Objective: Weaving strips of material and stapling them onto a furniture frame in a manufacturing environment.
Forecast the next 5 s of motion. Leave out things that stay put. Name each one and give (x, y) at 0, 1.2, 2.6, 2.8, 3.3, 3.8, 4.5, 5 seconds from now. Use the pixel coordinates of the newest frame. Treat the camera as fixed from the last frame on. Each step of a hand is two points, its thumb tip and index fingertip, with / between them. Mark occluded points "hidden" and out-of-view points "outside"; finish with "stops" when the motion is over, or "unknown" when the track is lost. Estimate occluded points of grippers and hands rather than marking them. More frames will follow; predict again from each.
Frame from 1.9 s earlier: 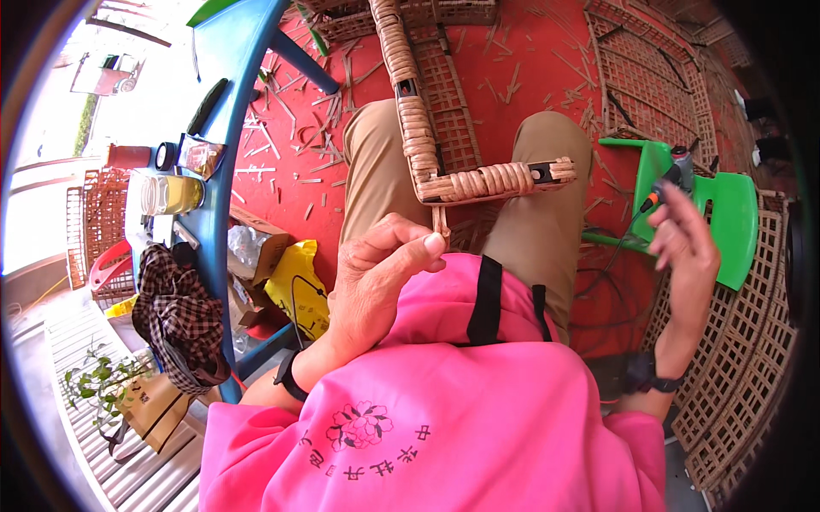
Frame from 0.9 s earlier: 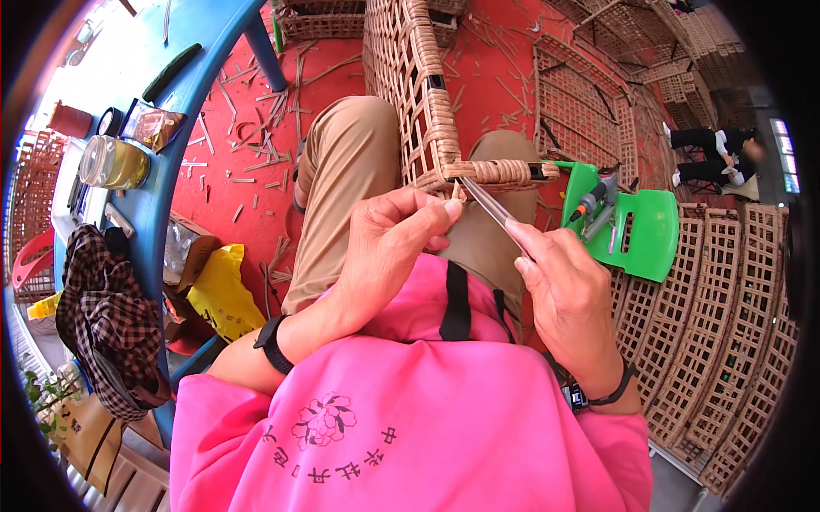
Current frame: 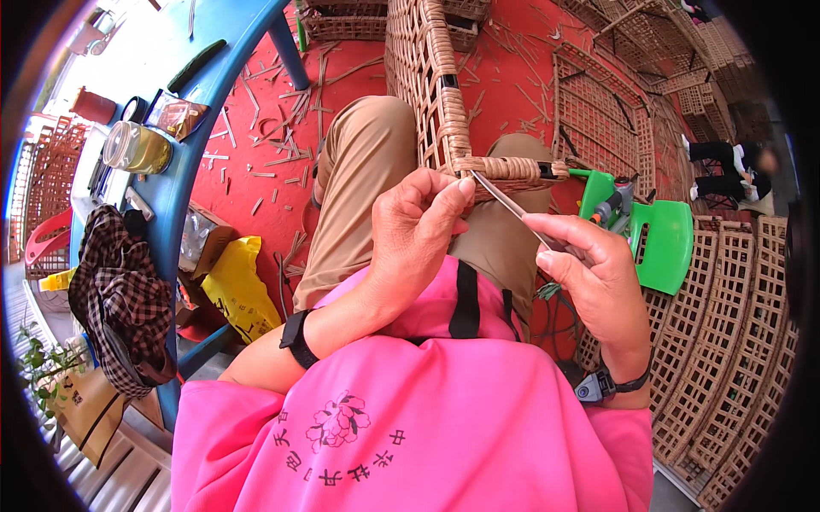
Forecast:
woven wicker furniture frame: (433, 92) (437, 86) (431, 87) (429, 87) (423, 77) (418, 75) stops
pointed metal weaving tool: (510, 205) (512, 212) (527, 151) (532, 163) (518, 181) (514, 181) (526, 201) (522, 194)
left hand: (467, 179)/(466, 199) (466, 180)/(434, 184) (471, 194)/(445, 166) (472, 194)/(447, 166) (475, 199)/(448, 173) (478, 199)/(449, 171) (488, 194)/(462, 168) (488, 190)/(461, 169)
right hand: (541, 257)/(526, 220) (535, 268)/(531, 235) (547, 207)/(542, 171) (566, 204)/(556, 175) (553, 214)/(539, 174) (542, 215)/(530, 174) (534, 245)/(537, 207) (536, 232)/(534, 189)

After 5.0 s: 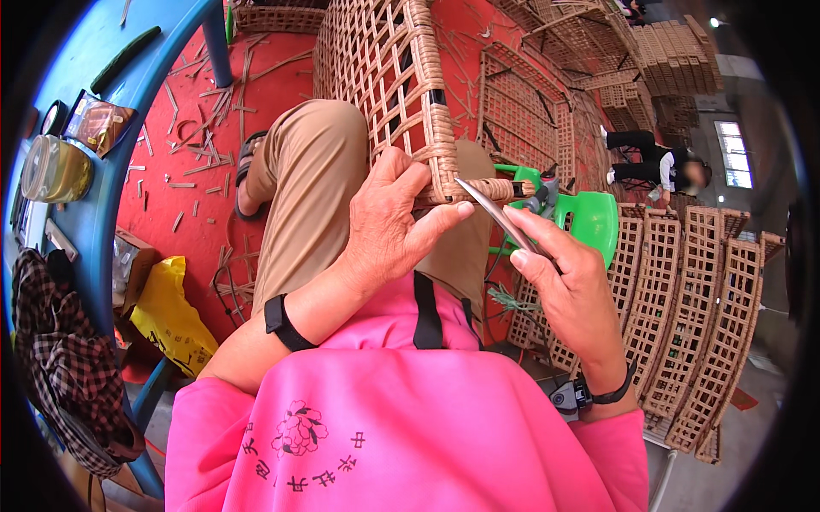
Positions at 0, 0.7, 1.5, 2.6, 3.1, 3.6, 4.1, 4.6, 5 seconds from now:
woven wicker furniture frame: (391, 87) (391, 84) (385, 79) (388, 60) (396, 117) (381, 120) (391, 89) (379, 80) (377, 69)
pointed metal weaving tool: (497, 215) (488, 212) (529, 191) (554, 238) stops
gray pneumatic staple gun: (545, 200) (545, 200) (545, 200) (545, 200) (544, 213) (619, 202) (620, 191) (529, 180) (516, 152)
left hand: (461, 210)/(431, 187) (458, 202)/(430, 186) (433, 212)/(418, 179) (363, 175)/(359, 166) (395, 239)/(366, 187) (419, 218)/(410, 185) (448, 216)/(417, 187) (455, 221)/(422, 191) (455, 212)/(419, 189)
right hand: (518, 254)/(514, 213) (503, 255)/(504, 211) (529, 247)/(533, 211) (533, 250)/(542, 245) (532, 197)/(537, 204) (603, 220)/(609, 210) (605, 301)/(592, 242) (594, 281)/(568, 231) (596, 265)/(559, 208)

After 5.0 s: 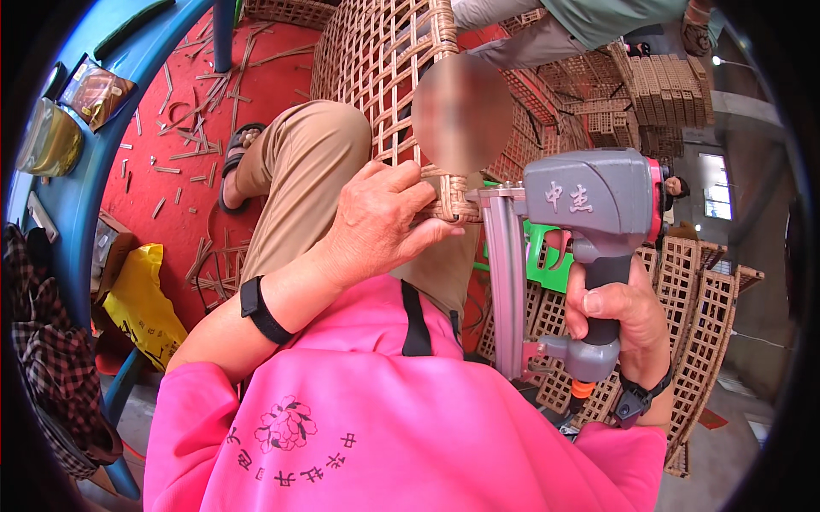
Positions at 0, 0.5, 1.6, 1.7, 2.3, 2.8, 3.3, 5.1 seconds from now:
woven wicker furniture frame: (384, 79) (388, 40) (389, 57) stops
gray pneumatic staple gun: (577, 237) (642, 331) (547, 343) (547, 328) (560, 323) (553, 312) (556, 320) (564, 306)
left hand: (452, 236)/(419, 210) (438, 244)/(415, 225) (385, 189)/(378, 133) (271, 110)/(220, 63) (141, 118)/(98, 109) (337, 231)/(335, 213) (333, 232)/(327, 225) unknown
right hand: (589, 304)/(555, 244) (538, 320)/(529, 291) (509, 314)/(515, 268) (511, 309)/(516, 262) (478, 318)/(482, 284) (473, 308)/(484, 254) (475, 318)/(480, 276) (477, 318)/(486, 310)

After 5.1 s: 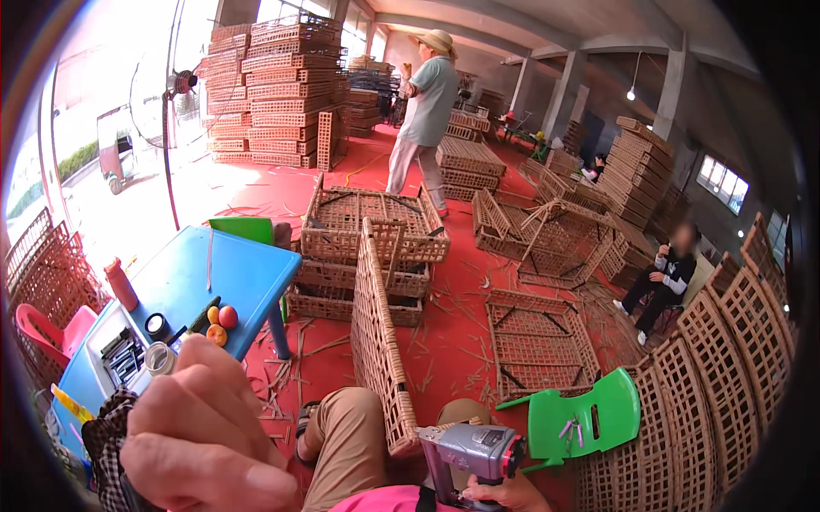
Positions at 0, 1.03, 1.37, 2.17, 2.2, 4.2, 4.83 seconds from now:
gray pneumatic staple gun: (471, 458) (468, 452) (467, 457) (484, 442) (484, 441) (463, 476) (464, 472)
left hand: (300, 502)/(266, 487) (488, 301)/(464, 198) (547, 285)/(551, 209) (210, 368)/(182, 353) (214, 373)/(188, 357) (387, 485)/(385, 479) (389, 483)/(387, 480)
right hand: (464, 492)/(472, 486) (463, 490)/(464, 477) (462, 493)/(469, 490) (482, 477)/(482, 445) (483, 477)/(482, 445) (459, 507)/(463, 486) (458, 502)/(462, 482)

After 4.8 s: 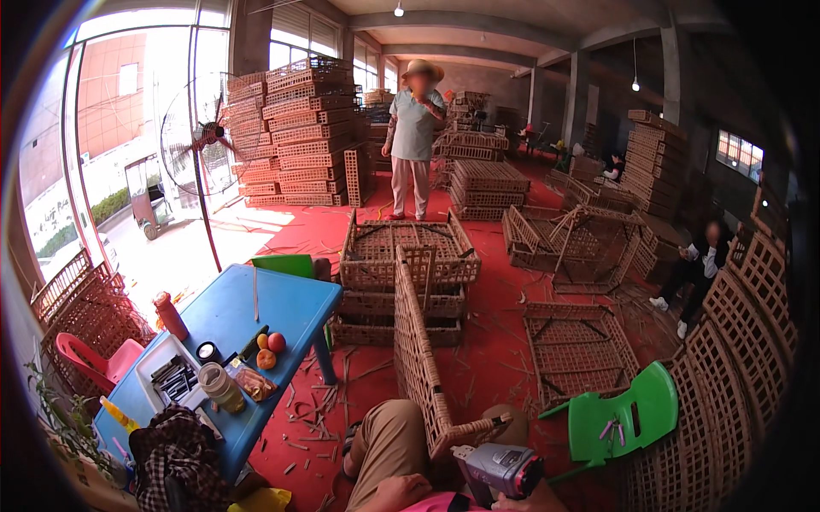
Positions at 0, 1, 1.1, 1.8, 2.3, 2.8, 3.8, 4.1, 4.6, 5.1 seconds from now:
left hand: (429, 487)/(428, 485) (430, 486)/(427, 485) (430, 487)/(428, 485) (430, 486)/(428, 484) (431, 486)/(429, 484) (432, 486)/(428, 484) (431, 484)/(429, 483) (423, 475)/(421, 470) (420, 470)/(416, 470) (407, 468)/(403, 465)

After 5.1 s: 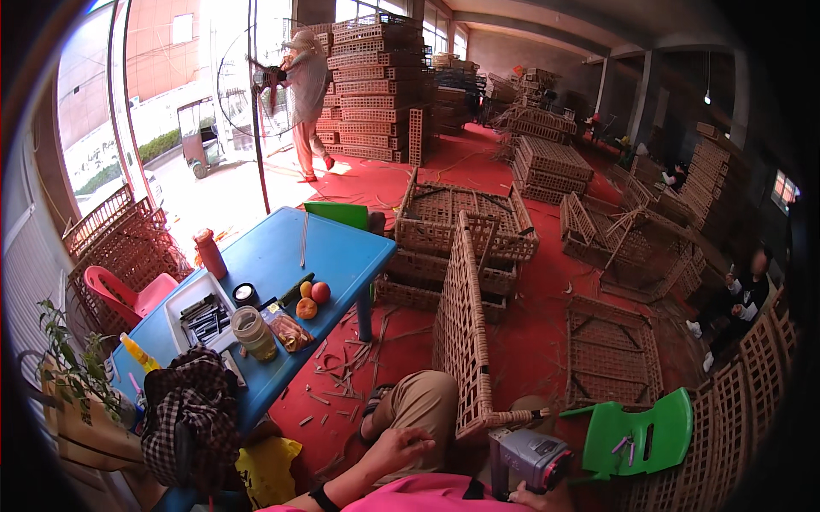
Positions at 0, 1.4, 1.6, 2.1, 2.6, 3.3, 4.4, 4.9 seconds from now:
gray pneumatic staple gun: (528, 461) (542, 456) (533, 450) (536, 444) (536, 444) (536, 450) (517, 466) (528, 443)
left hand: (434, 445)/(430, 440) (312, 380)/(300, 373) (310, 378)/(299, 372) (315, 372)/(291, 363) (321, 375)/(294, 364) (333, 380)/(308, 368) (339, 338)/(326, 324) (299, 340)/(277, 331)
right hand: (511, 494)/(521, 477) (459, 494)/(459, 475) (456, 476)/(456, 454) (464, 463)/(461, 438) (470, 463)/(467, 436) (471, 467)/(466, 438) (502, 499)/(519, 468) (468, 452)/(454, 414)

